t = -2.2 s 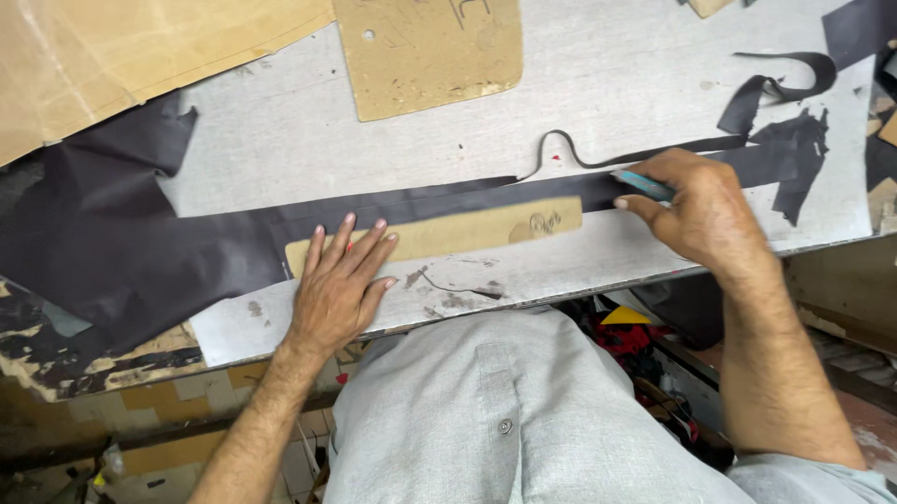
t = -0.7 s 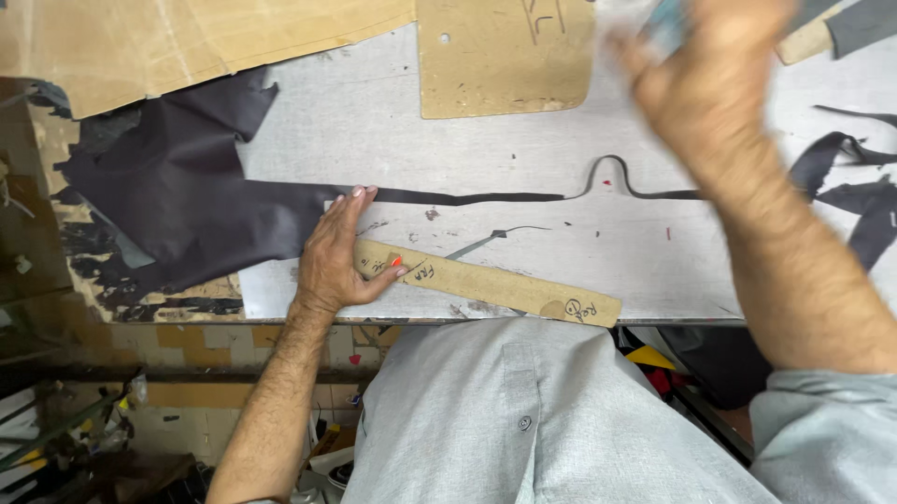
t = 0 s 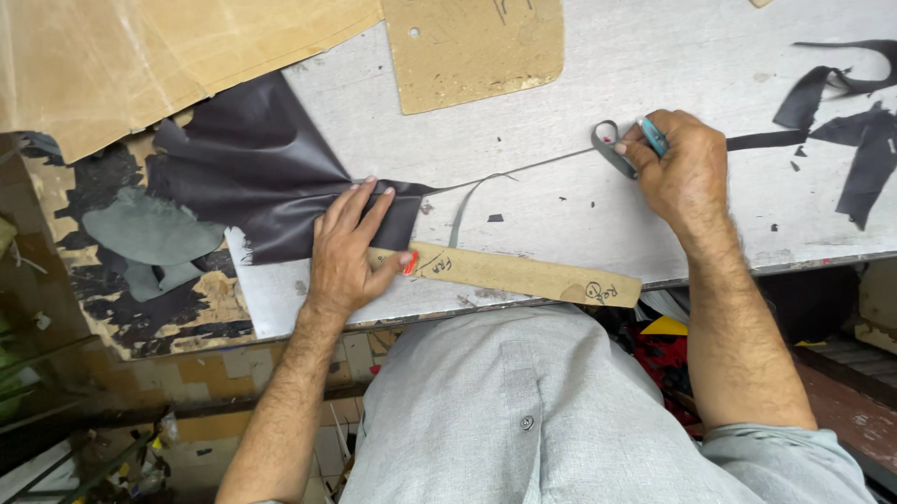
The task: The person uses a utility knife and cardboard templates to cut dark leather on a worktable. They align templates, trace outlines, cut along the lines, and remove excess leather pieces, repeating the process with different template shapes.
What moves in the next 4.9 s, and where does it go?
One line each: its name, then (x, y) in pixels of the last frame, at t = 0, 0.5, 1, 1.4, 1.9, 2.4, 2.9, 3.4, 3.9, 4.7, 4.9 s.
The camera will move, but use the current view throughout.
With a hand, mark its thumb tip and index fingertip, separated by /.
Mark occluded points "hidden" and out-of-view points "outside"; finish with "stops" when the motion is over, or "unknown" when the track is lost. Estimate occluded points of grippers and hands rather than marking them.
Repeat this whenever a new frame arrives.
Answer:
teal utility knife: (653, 137) (429, 218) (439, 217) (647, 156) (713, 213) (817, 169) (645, 279) (758, 210) (751, 129) stops
long narrow cardboard template: (505, 274) (505, 274) (505, 274) (505, 274) (505, 274) (505, 274) (523, 278) (628, 167) (782, 20) stops
large ragged dark leather piece: (266, 175) (255, 177) (250, 174) (259, 174) (263, 176) (263, 173) (264, 167) (268, 175) (388, 202) (488, 241) (517, 190)
long thin dark leather trimming: (631, 157) (617, 148) (619, 148) (686, 147) (669, 185) (728, 174) hidden hidden hidden hidden hidden
left hand: (411, 249)/(387, 196) (406, 207)/(401, 191) (407, 207)/(401, 186) (398, 212)/(393, 193) (389, 214)/(383, 194) (403, 230)/(380, 195) (411, 226)/(393, 198) (398, 202)/(396, 196) (401, 271)/(350, 243) (429, 277)/(425, 243) (381, 205)/(382, 191)
right hand: (623, 150)/(633, 147) (445, 225)/(444, 184) (464, 237)/(455, 210) (653, 154)/(657, 144) (681, 223)/(667, 207) (754, 187)/(758, 166) (587, 311)/(591, 256) (713, 212)/(708, 199) (573, 114)/(570, 81) (584, 182)/(590, 177) (692, 90)/(693, 101)

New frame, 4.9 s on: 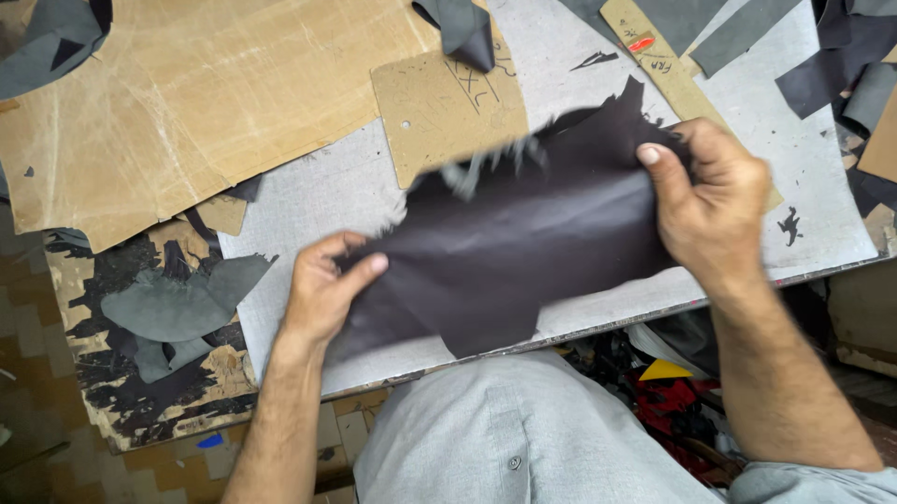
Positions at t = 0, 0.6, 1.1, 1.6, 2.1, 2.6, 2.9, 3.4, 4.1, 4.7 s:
square cardboard template marked XXL: (448, 106) (448, 106) (448, 106) (445, 94) (366, 114) (500, 237) (515, 227) (515, 222) (514, 215) (513, 215)
large ragged dark leather piece: (512, 238) (497, 235) (515, 227) (408, 253) stops
left hand: (389, 267)/(388, 255) (403, 277)/(378, 264) (378, 272)/(369, 262) (453, 142)/(357, 98) (325, 105)/(284, 79) (451, 234)/(415, 196) (470, 230)/(441, 198) (479, 301)/(459, 226) (496, 289)/(485, 230) (508, 291)/(487, 229)
right hand: (633, 153)/(636, 161) (600, 232)/(614, 215) (416, 299)/(434, 222) (520, 261)/(563, 185) (543, 249)/(591, 186) (557, 290)/(577, 223) (562, 300)/(575, 249) (562, 296)/(575, 257) (560, 292)/(574, 249) (559, 291)/(572, 248)

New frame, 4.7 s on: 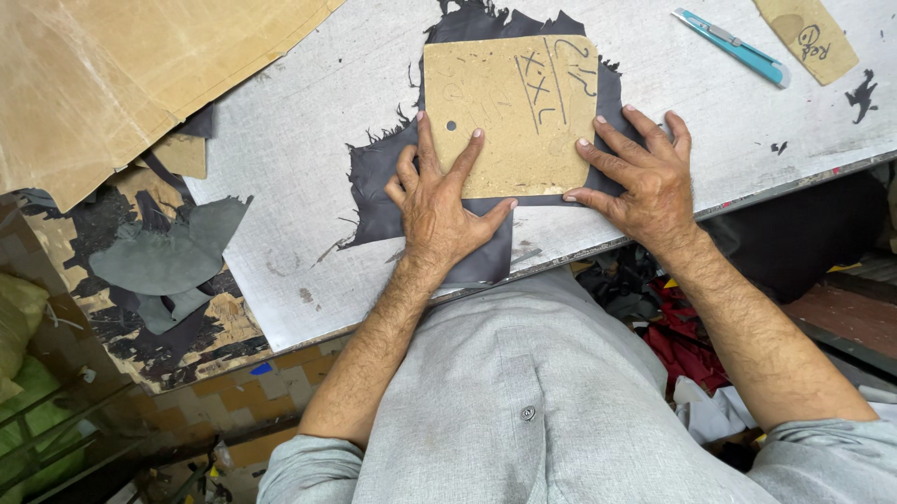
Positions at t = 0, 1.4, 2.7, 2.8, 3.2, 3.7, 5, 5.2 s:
left hand: (511, 209)/(482, 139) (503, 200)/(573, 121) (507, 194)/(572, 113) (503, 195)/(565, 119) (504, 212)/(509, 152) (474, 214)/(458, 167) (469, 218)/(459, 168) (478, 216)/(458, 163)
right hand: (569, 204)/(585, 151) (544, 35)/(557, 26) (421, 40)/(427, 25) (448, 15)/outside (557, 206)/(579, 146) (550, 211)/(576, 144) stops

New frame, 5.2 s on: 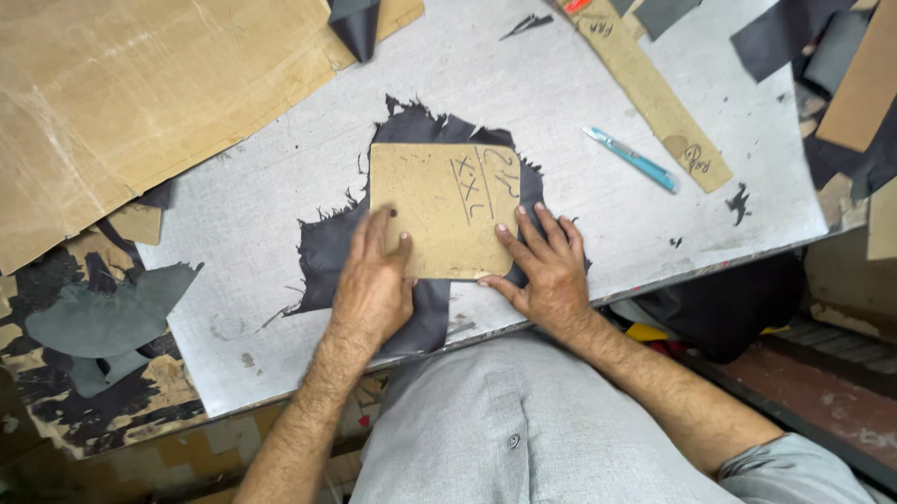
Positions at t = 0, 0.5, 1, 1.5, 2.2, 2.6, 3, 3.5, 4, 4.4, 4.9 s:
teal utility knife: (632, 158) (605, 142) (483, 180) (387, 170) (488, 164) (548, 160) (597, 157) (563, 185) (530, 212) (535, 194) (531, 341)
left hand: (421, 287)/(404, 239) (460, 276)/(449, 219) (444, 263)/(450, 213) (476, 270)/(451, 216) (456, 265)/(458, 206) (443, 267)/(471, 209) (434, 264)/(468, 211) (441, 259)/(495, 213) (444, 265)/(494, 213) (441, 268)/(494, 214) (435, 263)/(487, 216)
right hand: (483, 285)/(502, 230) (612, 153)/(615, 128) (494, 169)/(492, 156) (393, 246)/(375, 249) (410, 102)/(403, 106) (438, 138)/(425, 138) (603, 158)/(594, 153) (529, 160)/(524, 149) (528, 210)/(533, 193) (529, 182)/(535, 168) (521, 349)/(514, 328)

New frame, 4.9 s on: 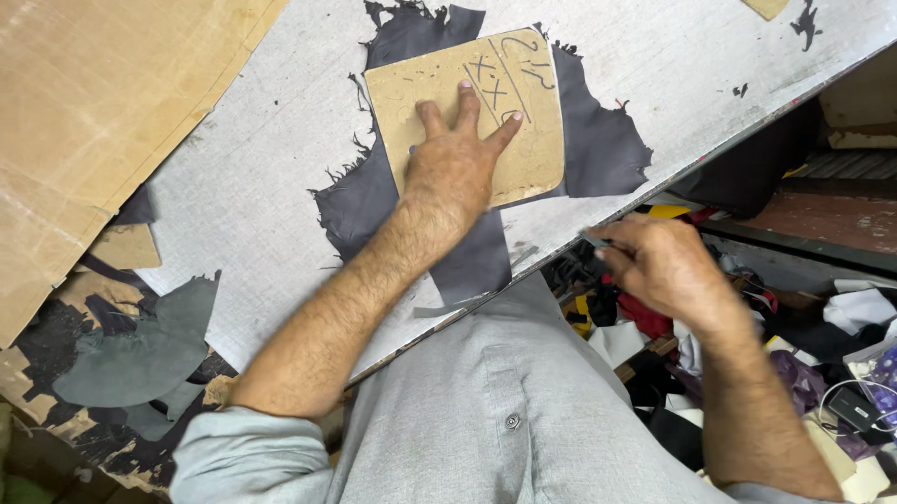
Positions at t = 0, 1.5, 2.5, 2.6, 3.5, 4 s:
teal utility knife: (603, 241) (614, 74) outside outside outside outside
square cardboard template marked XXL: (467, 123) (465, 134) (504, 185) stops
square dark leather panel with gray backing: hidden hidden outside (569, 8) outside outside
square gray leather panel with red mark: outside outside outside outside outside (487, 7)
left hand: (470, 188)/(515, 116) (426, 161)/(498, 93) (508, 138)/(392, 4) (551, 95)/outside (373, 28)/(405, 20) (445, 43)/(404, 17)
right hand: (594, 253)/(580, 232) (601, 92)/(587, 78) outside outside unknown

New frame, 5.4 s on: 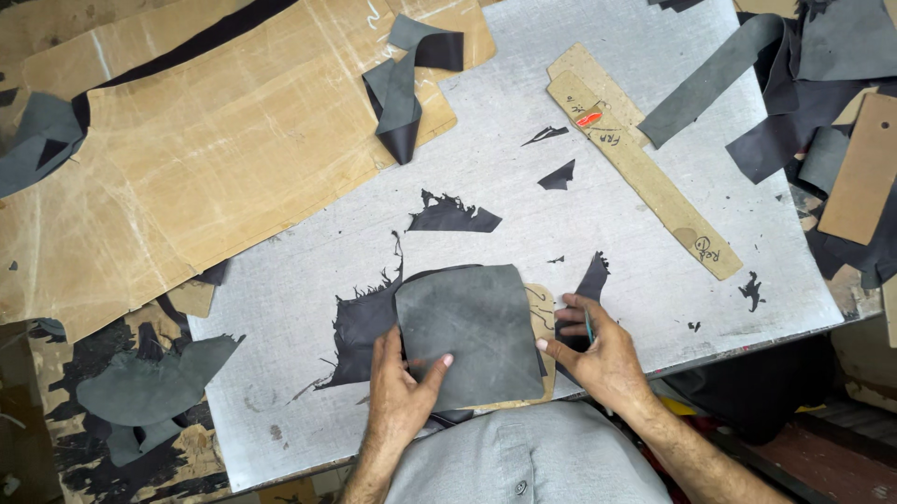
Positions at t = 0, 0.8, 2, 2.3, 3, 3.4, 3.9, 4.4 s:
teal utility knife: (589, 328) (678, 121) (446, 296) (407, 387) (627, 419) (623, 410) (572, 240) (572, 240)
square cardboard template marked XXL: (530, 343) (628, 123) hidden hidden (520, 50) stops
large ragged dark leather piece: (362, 333) (397, 361) (404, 351) (412, 376) hidden hidden hidden hidden
wide leather strip with gray backing: (401, 87) (401, 87) (401, 87) (401, 87) (401, 87) (401, 87) (401, 87) (483, 23)
square dark leather panel with gray backing: (455, 272) outside hidden hidden hidden outside stops
square gray leather panel with red mark: (469, 336) (560, 75) hidden hidden hidden outside stops
triangular dark leather offcut: (589, 291) (589, 291) (400, 322) (392, 376) hidden hidden hidden hidden
left hand: (444, 355)/(402, 319) (404, 298)/(391, 281) (384, 356)/(379, 342) (412, 385)/(406, 366) (411, 368)/(409, 346) (412, 363)/(407, 346) (395, 343)/(381, 323) (210, 292)/(188, 299)
right hand: (537, 344)/(565, 298) (641, 88)/(639, 82) (465, 296)/(435, 269) (445, 374)/(413, 365) (658, 426)/(633, 402) (624, 433)/(630, 425) (450, 185)/(436, 119) (529, 25)/(526, 12)

